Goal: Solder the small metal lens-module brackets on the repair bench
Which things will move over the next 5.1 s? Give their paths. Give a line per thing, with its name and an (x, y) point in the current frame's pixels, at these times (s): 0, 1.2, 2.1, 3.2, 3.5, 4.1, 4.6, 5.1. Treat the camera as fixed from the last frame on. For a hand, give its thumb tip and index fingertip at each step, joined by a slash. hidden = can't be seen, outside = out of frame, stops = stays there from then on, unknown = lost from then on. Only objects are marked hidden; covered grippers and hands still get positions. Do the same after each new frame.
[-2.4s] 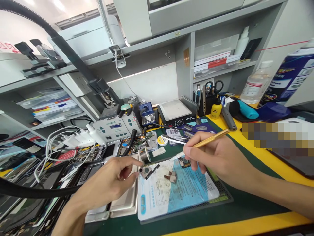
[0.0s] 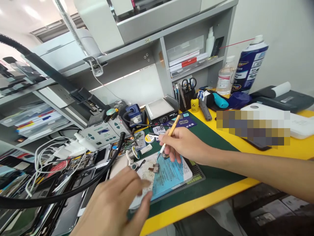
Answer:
gold-handled precision knife: (169, 135) (172, 131) (176, 124) (178, 143) (180, 144) (187, 154) stops
dual-lens camera module with flex cables: (155, 168) hidden (153, 158) (151, 166) stops
right hand: (157, 139)/(163, 147) (159, 136)/(164, 143) (164, 126)/(168, 134) (158, 149)/(164, 159) (160, 153)/(167, 161) (163, 159)/(164, 170) (161, 158)/(162, 167) (163, 161)/(163, 166)

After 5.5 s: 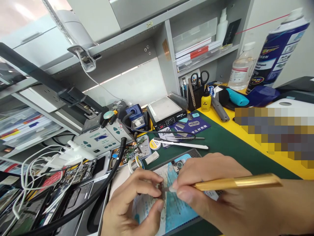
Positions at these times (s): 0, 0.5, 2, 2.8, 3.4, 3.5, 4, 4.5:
gold-handled precision knife: (224, 184) (224, 185) (191, 156) (193, 148) (189, 140) (191, 129) (194, 122) (194, 123)
metal lens bracket with black strip: (141, 189) (141, 189) (141, 189) hidden hidden hidden hidden (156, 186)
dual-lens camera module with flex cables: (162, 190) (162, 190) (156, 185) (159, 185) (159, 184) (158, 183) (166, 182) hidden
left hand: (158, 197)/(160, 197) (156, 199)/(161, 198) (155, 193)/(153, 180) (154, 193)/(153, 178) (156, 188)/(160, 181) (155, 186)/(161, 182) (161, 189)/(169, 188) (161, 187)/(163, 177)
right hand: (181, 188)/(186, 204) (183, 194)/(183, 202) (168, 182)/(178, 177) (170, 170)/(180, 170) (170, 150)/(184, 164) (173, 134)/(186, 151) (179, 123)/(188, 140) (180, 124)/(187, 141)

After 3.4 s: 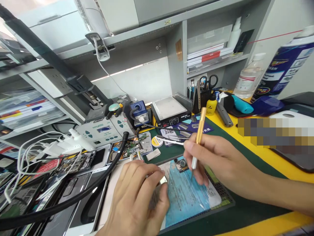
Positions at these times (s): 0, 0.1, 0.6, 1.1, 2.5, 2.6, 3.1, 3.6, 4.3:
gold-handled precision knife: (199, 138) (202, 127) (204, 122) (204, 123) (208, 119) stops
metal lens bracket with black strip: hidden hidden hidden (158, 182) (166, 171) (166, 171) (174, 169) stops
left hand: (159, 183)/(165, 176) (158, 181)/(165, 178) (164, 184)/(173, 183) (163, 183)/(167, 173) (171, 168)/(174, 159) (172, 168)/(174, 158) (177, 170)/(177, 159) (174, 172)/(182, 161) (177, 171)/(184, 158)
right hand: (179, 146)/(191, 161) (184, 131)/(194, 149) (189, 121)/(196, 139) (189, 123)/(195, 139) (192, 120)/(197, 135) stops

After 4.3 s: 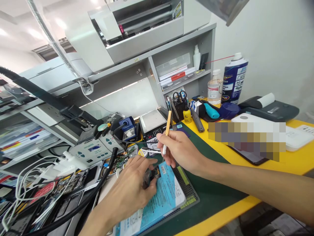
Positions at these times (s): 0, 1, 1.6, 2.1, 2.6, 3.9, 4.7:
metal lens bracket with black strip: (151, 176) (150, 176) (125, 189) (123, 190) (123, 191) (121, 194) (123, 195)
left hand: (151, 178)/(159, 166) (153, 178)/(159, 165) (124, 173)/(127, 165) (120, 194)/(125, 183) (118, 197)/(123, 184) (119, 200)/(123, 184) (126, 198)/(117, 181)

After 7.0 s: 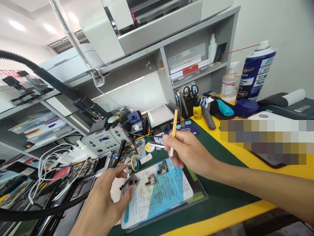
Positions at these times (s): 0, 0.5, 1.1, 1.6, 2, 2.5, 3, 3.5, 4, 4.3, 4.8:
gold-handled precision knife: (174, 134) (169, 138) (167, 148) (172, 146) (176, 148) (175, 148) (176, 150) (173, 152) (171, 154) stops
dual-lens camera module with flex cables: (151, 180) (152, 179) (148, 179) (121, 169) (119, 171) (115, 174) (153, 182) stops
left hand: (131, 183)/(129, 166) (147, 185)/(152, 180) (145, 181)/(146, 181) (110, 168)/(121, 173) (110, 168)/(121, 173) (106, 172)/(118, 179) (148, 184)/(148, 183) (151, 191)/(152, 173) (143, 187)/(149, 177) (143, 187)/(146, 185) (141, 186)/(141, 192)
right hand: (162, 136)/(168, 150) (159, 140)/(164, 160) (153, 151)/(160, 170) (155, 148)/(161, 164) (153, 153)/(160, 170) (150, 153)/(160, 169) (155, 159)/(161, 171) (156, 162)/(162, 171) (152, 169)/(161, 173) stops

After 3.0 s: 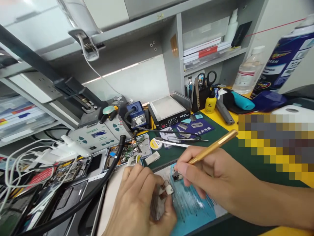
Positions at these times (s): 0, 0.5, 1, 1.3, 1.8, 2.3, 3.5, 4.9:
gold-handled precision knife: (206, 152) (199, 154) (199, 157) (199, 158) (198, 157) (198, 156) (199, 157) (220, 94)
left hand: (162, 194)/(163, 193) (165, 202)/(166, 180) (155, 198)/(164, 185) (156, 199)/(160, 196) (153, 198)/(154, 206) (155, 198)/(160, 198) (160, 192)/(158, 202) unknown
right hand: (176, 163)/(185, 180) (174, 166)/(184, 180) (171, 177)/(184, 183) (172, 177)/(184, 184) (171, 177)/(184, 182) (172, 178)/(184, 181) (171, 176)/(184, 180) (203, 113)/(212, 118)

